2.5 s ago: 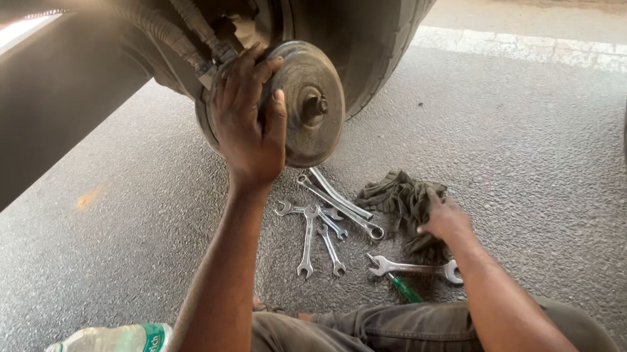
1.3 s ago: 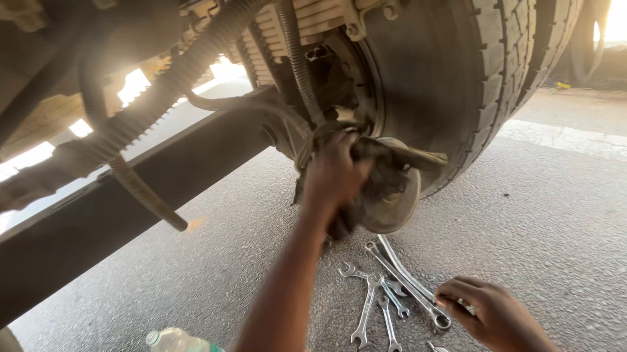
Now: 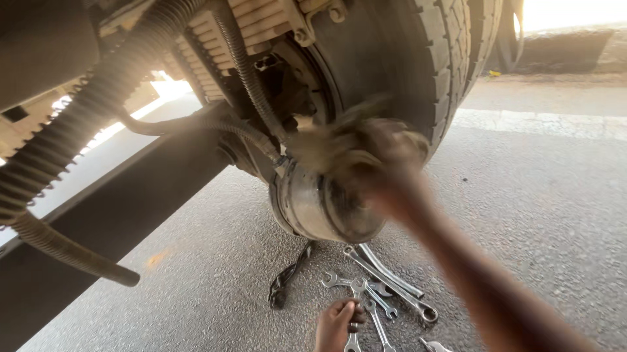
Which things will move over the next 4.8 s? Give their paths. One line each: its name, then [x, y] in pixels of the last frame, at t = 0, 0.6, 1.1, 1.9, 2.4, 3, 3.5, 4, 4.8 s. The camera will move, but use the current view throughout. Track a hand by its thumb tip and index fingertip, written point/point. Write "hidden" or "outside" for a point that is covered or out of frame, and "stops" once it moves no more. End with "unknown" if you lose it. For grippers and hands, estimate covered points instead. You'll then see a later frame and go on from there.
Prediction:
dirty olive-green rag: [351, 152] [346, 185] [370, 191] [302, 222] [324, 204] [369, 178] [313, 260] [320, 262] [262, 180]
left hand: [351, 309]/[360, 307] [364, 309]/[371, 310] [363, 300]/[372, 303] [276, 260]/[272, 245] [276, 170]/[290, 143] [292, 172]/[269, 135] [300, 167]/[287, 132] [297, 167]/[282, 132] [257, 189]/[259, 174]
right hand: [359, 170]/[358, 147] [349, 182]/[343, 172] [384, 200]/[379, 194] [307, 201]/[317, 206] [308, 186]/[314, 180] [379, 184]/[360, 190] [335, 245]/[322, 241] [314, 283]/[312, 288] [301, 181]/[299, 165]

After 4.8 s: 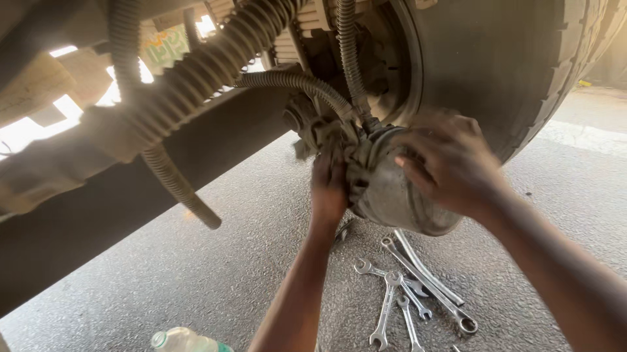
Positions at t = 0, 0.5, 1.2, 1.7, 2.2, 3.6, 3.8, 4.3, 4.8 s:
dirty olive-green rag: [338, 152] [369, 245] [413, 264] [391, 245] [381, 114] [440, 86] [397, 124] hidden hidden
left hand: [333, 160]/[335, 146] [363, 235]/[355, 219] [391, 237]/[392, 232] [361, 222]/[381, 210] [375, 143]/[383, 125] [391, 122]/[402, 112] [387, 134]/[392, 117] [386, 136]/[391, 111] [381, 137]/[388, 110]
right hand: [402, 158]/[402, 141] [406, 153]/[400, 139] [404, 154]/[400, 140] [399, 154]/[396, 139] [404, 160]/[403, 144] [412, 101]/[418, 99] [415, 108]/[408, 110] [447, 123]/[434, 126] [434, 181]/[423, 178]

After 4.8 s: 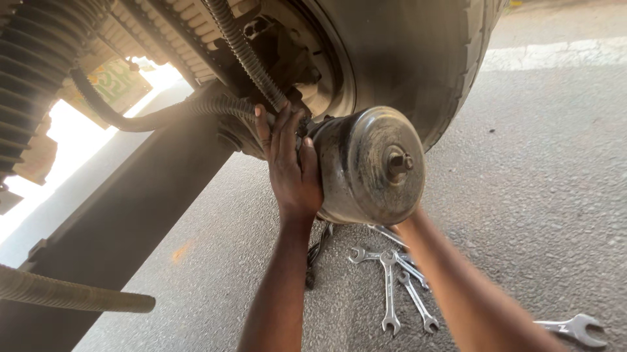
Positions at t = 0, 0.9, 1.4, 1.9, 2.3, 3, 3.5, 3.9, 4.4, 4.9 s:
dirty olive-green rag: hidden [352, 244] [352, 255] [355, 244] [447, 166] [469, 249] [354, 170] [362, 178] [345, 190] [414, 203]
left hand: [302, 141]/[299, 112] [301, 140]/[297, 112] [300, 143]/[296, 113] [303, 143]/[296, 114] [296, 144]/[292, 114] [293, 142]/[289, 112] [290, 145]/[273, 121] [284, 143]/[288, 139] [275, 151]/[287, 141] [276, 158]/[277, 143]
right hand: [379, 162]/[370, 161] [365, 236]/[363, 239] [361, 245]/[359, 242] [372, 231]/[374, 230] [423, 124]/[391, 125] [429, 251]/[427, 240] [350, 205]/[347, 189] [320, 130]/[334, 130] [307, 184]/[326, 177] [407, 127]/[382, 144]

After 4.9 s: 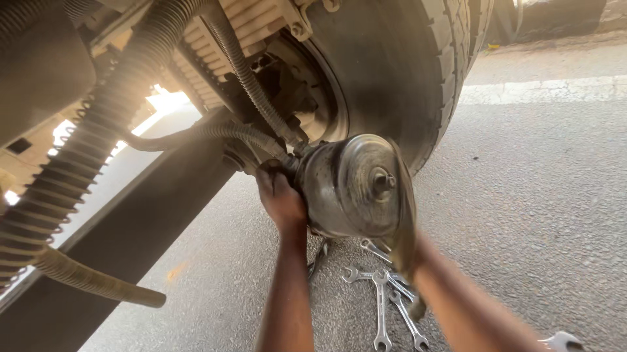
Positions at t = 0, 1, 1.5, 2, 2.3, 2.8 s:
dirty olive-green rag: [404, 220] [377, 166] [389, 193] [499, 294] [515, 312] [486, 343]
left hand: [279, 177]/[280, 164] [283, 184]/[277, 166] [283, 179]/[277, 163] [282, 174]/[271, 163] [383, 291]/[369, 280] outside/[475, 350]
right hand: [396, 151]/[374, 166] [323, 219]/[321, 212] [366, 127]/[360, 123] [544, 263]/[509, 231] [500, 283]/[491, 264] [484, 313]/[472, 279]

